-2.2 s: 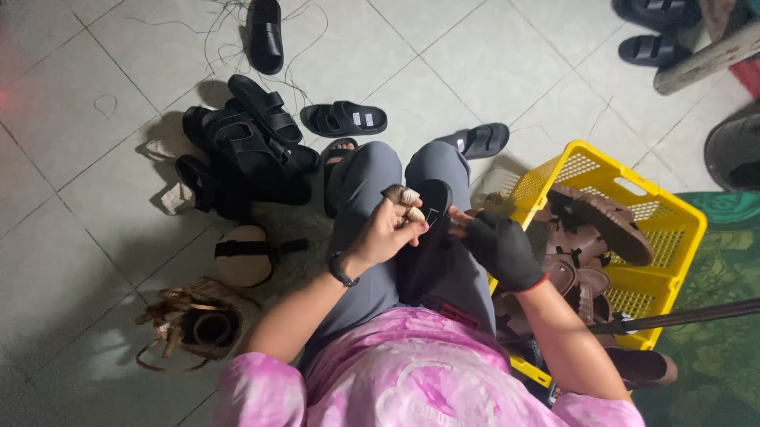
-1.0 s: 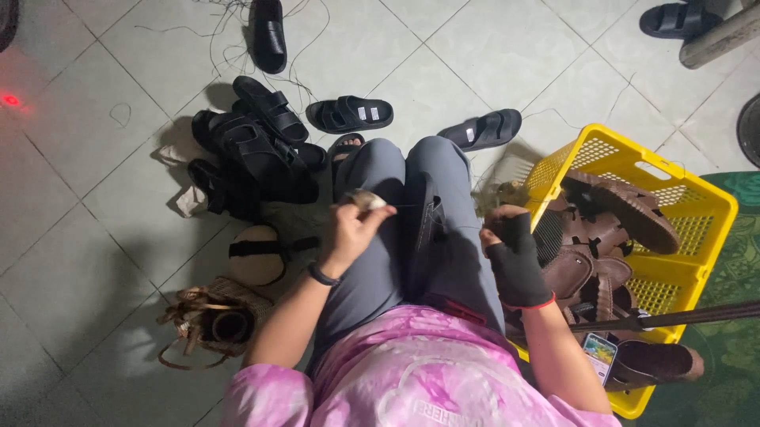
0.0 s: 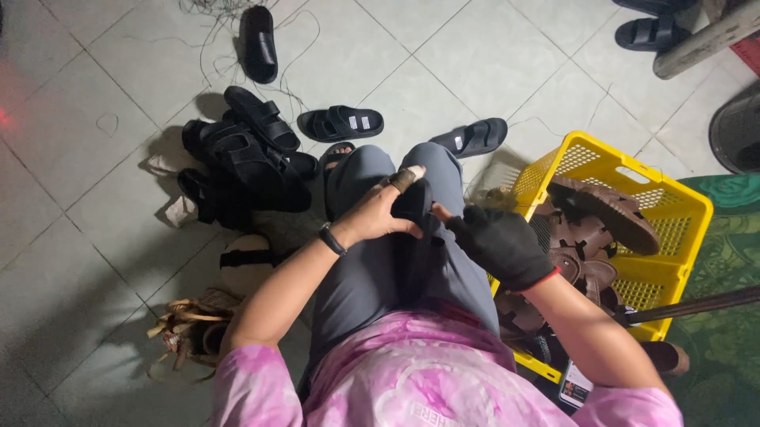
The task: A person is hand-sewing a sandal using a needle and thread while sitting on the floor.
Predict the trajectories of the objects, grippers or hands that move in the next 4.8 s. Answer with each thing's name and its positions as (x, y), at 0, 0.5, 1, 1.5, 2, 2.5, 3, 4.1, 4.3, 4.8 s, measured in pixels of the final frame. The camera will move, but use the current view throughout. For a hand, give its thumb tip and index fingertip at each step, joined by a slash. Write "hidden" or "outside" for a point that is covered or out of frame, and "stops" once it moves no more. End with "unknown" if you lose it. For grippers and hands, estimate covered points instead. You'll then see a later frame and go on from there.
black two-strap sandal: (414, 231) (427, 247) (424, 237) (420, 231) (424, 238) (419, 236) (423, 234) stops
sewing awl needle: (437, 215) (444, 251) (450, 225) (448, 229) (457, 221) (431, 255) (456, 248) (441, 244) (445, 240) (482, 234)
left hand: (429, 238)/(427, 168) (444, 269)/(452, 201) (444, 253)/(434, 175) (417, 237)/(430, 235) (431, 218)/(427, 214) (425, 243)/(417, 222) (427, 236)/(426, 239) (438, 240)/(431, 237) (437, 246)/(430, 243) (448, 263)/(439, 264)
right hand: (454, 239)/(451, 224) (473, 259)/(462, 246) (457, 242)/(451, 211) (458, 238)/(451, 219) (493, 251)/(481, 231) (433, 272)/(423, 265) (460, 244)/(461, 233) (434, 253)/(437, 239) (436, 249)/(446, 234) (458, 247)/(464, 222)

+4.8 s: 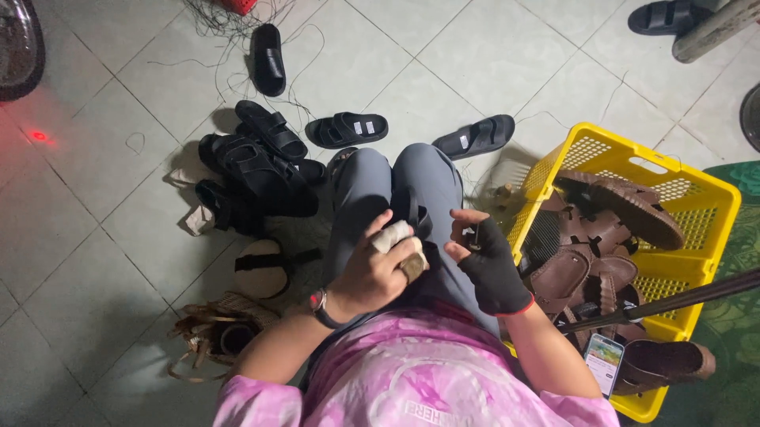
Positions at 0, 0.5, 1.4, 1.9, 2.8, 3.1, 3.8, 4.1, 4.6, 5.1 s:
black two-strap sandal: (411, 231) (411, 231) (411, 231) (407, 239) (416, 241) (414, 244) (415, 247) (420, 253) (418, 258) (397, 246)
sewing awl needle: (468, 232) (423, 258) (449, 229) (432, 241) (441, 235) (438, 238) (439, 239) (451, 249) (437, 254) (424, 226)
left hand: (429, 261)/(420, 262) (439, 324)/(439, 319) (363, 177)/(394, 189) (404, 236)/(384, 221) (428, 260)/(419, 188) (430, 268)/(422, 193) (434, 265)/(427, 194) (443, 272)/(438, 201) (438, 279)/(442, 213) (368, 238)/(358, 221)
right hand: (444, 246)/(450, 221) (424, 263)/(424, 260) (446, 234)/(443, 229) (437, 238)/(434, 234) (465, 264)/(462, 252) (467, 266)/(462, 255) (470, 266)/(457, 249) (473, 269)/(462, 254) (438, 260)/(461, 252) (434, 239)/(434, 225)

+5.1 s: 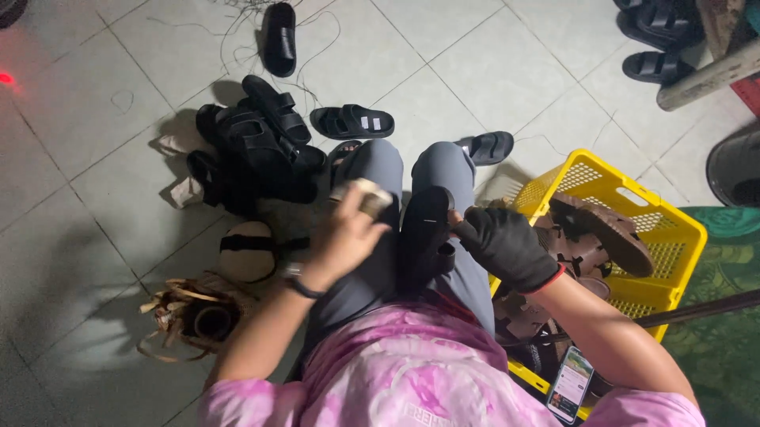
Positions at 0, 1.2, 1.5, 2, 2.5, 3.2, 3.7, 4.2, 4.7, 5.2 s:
black two-strap sandal: (423, 237) (434, 241) (430, 237) (430, 237) (431, 240) (435, 246) (435, 244) (438, 245) (434, 242) (434, 235)
sewing awl needle: (449, 222) (472, 239) (448, 243) (444, 247) (442, 233) (441, 220) (452, 217) (448, 217) (447, 200) (460, 226)
left hand: (387, 228)/(378, 209) (450, 235)/(432, 233) (421, 243)/(417, 249) (425, 244)/(422, 248) (438, 243)/(423, 241) (384, 195)/(394, 206) (401, 206)/(389, 176) (386, 190)/(379, 198) (415, 227)/(408, 231) (422, 227)/(404, 225)
right hand: (456, 236)/(460, 222) (482, 277)/(464, 246) (455, 258)/(458, 250) (461, 259)/(463, 252) (452, 235)/(445, 225) (452, 228)/(447, 210) (454, 222)/(443, 198) (451, 219)/(440, 198) (440, 203)/(434, 190) (445, 229)/(445, 226)

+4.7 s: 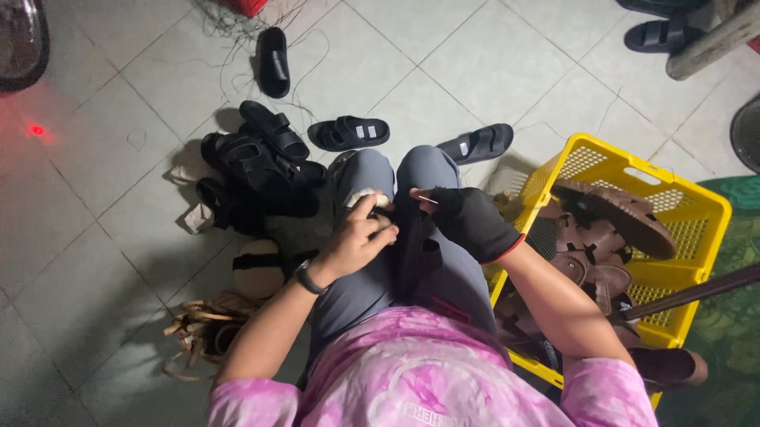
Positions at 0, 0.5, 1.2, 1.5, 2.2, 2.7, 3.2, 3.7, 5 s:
sewing awl needle: (427, 199) (442, 224) (442, 232) (423, 230) (426, 224) (419, 230) (441, 223) (437, 229) (447, 249)
left hand: (394, 230)/(390, 235) (405, 229)/(388, 229) (347, 193)/(316, 174) (411, 251)/(406, 191) (420, 246)/(418, 183) (419, 248)/(416, 188) (419, 237)/(406, 229) (422, 232)/(417, 213) (421, 242)/(407, 217)
right hand: (420, 203)/(413, 191) (427, 229)/(427, 225) (453, 251)/(447, 221) (438, 248)/(429, 230) (451, 252)/(445, 240) (450, 237)/(419, 214) (452, 240)/(447, 214) (454, 246)/(445, 224) (443, 257)/(444, 252)

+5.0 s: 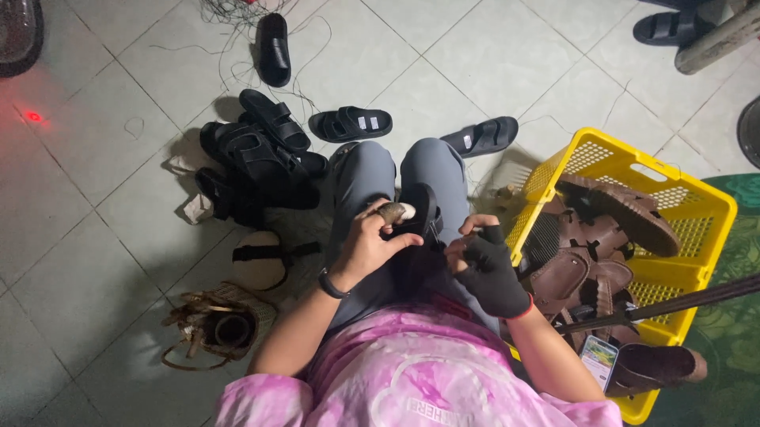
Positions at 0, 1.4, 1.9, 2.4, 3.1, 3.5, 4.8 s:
sewing awl needle: (450, 247) (437, 267) (427, 264) (435, 282) (425, 236) (443, 294) hidden
red thread snips: (449, 306) (449, 306) (449, 306) (449, 306) (449, 306) hidden (427, 230)
left hand: (423, 239)/(410, 214) (382, 214)/(370, 215) (394, 231)/(385, 205) (389, 227)/(387, 243) (404, 241)/(371, 242) (342, 208)/(319, 181) (418, 260)/(410, 252)
right hand: (446, 254)/(447, 249) (431, 269)/(424, 259) (421, 278)/(419, 253) (434, 274)/(424, 261) (430, 245)/(424, 237) (439, 312)/(443, 287) (426, 237)/(428, 212)

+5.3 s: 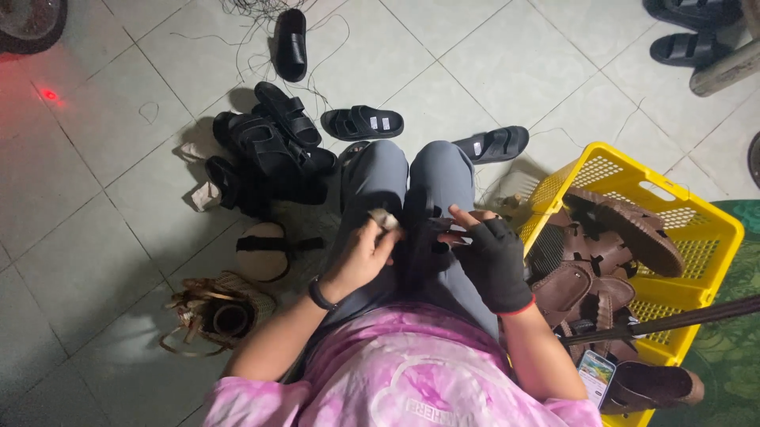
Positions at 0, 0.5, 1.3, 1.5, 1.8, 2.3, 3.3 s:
black two-strap sandal: (423, 240) (408, 254) (415, 254) (418, 244) (455, 202) (402, 244) (226, 198)
red thread snips: (449, 227) (401, 250) (424, 215) (415, 194) (530, 169) (494, 212) (473, 206)
left hand: (399, 236)/(392, 233) (399, 248)/(399, 257) (337, 237)/(338, 235) (284, 282)/(282, 267) (295, 270)/(290, 246) (358, 286)/(341, 254) (222, 209)/(200, 216)
right hand: (444, 234)/(451, 210) (435, 236)/(433, 229) (417, 216)/(432, 190) (411, 206)/(433, 185) (512, 179)/(526, 160) (489, 203)/(472, 194) (471, 204)/(457, 195)

